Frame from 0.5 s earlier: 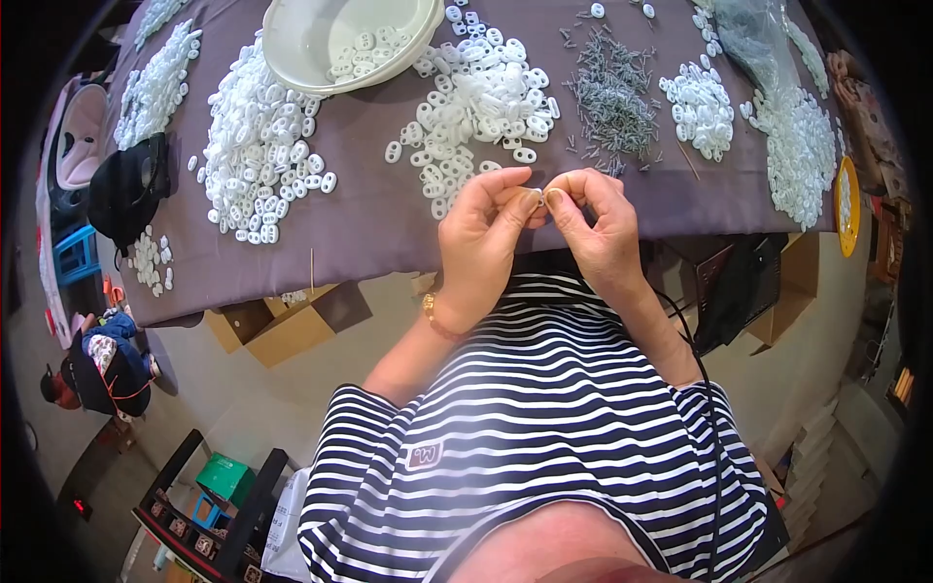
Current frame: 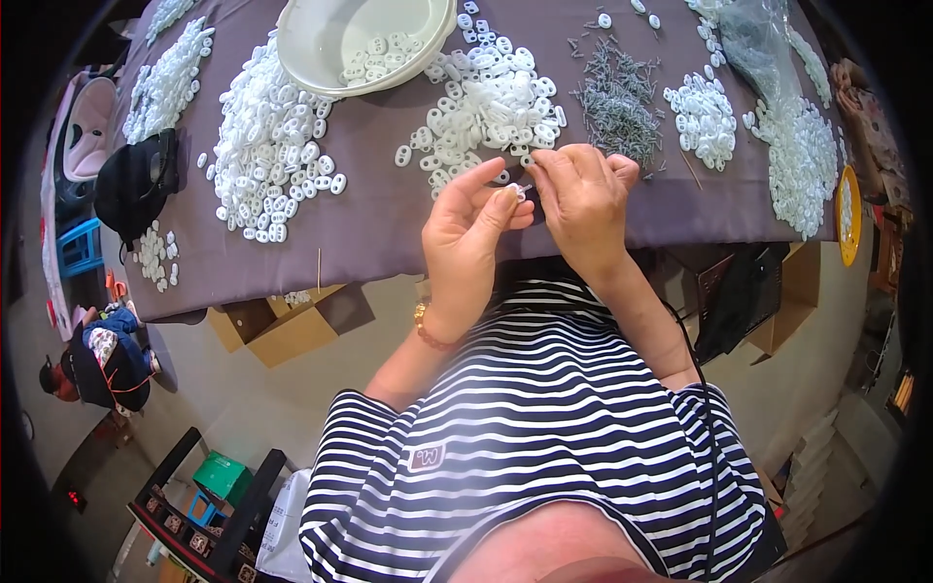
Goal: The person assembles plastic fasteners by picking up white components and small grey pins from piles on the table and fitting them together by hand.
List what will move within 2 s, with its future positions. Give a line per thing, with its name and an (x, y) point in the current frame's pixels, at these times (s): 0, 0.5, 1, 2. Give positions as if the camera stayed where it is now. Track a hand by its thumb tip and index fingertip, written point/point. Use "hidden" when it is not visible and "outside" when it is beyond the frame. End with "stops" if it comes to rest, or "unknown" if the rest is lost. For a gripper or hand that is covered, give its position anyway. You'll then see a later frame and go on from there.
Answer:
white plastic fastener piece with grey pin: (518, 191) (517, 190) (531, 192) (542, 197)
white oval plastic cap: (526, 160) (556, 170) (571, 193) (564, 180)
left hand: (507, 193)/(497, 162) (508, 192)/(500, 159) (523, 194)/(517, 164) (530, 195)/(531, 180)
right hand: (537, 171)/(537, 160) (552, 176)/(560, 156) (584, 180)/(565, 177) (574, 179)/(562, 170)

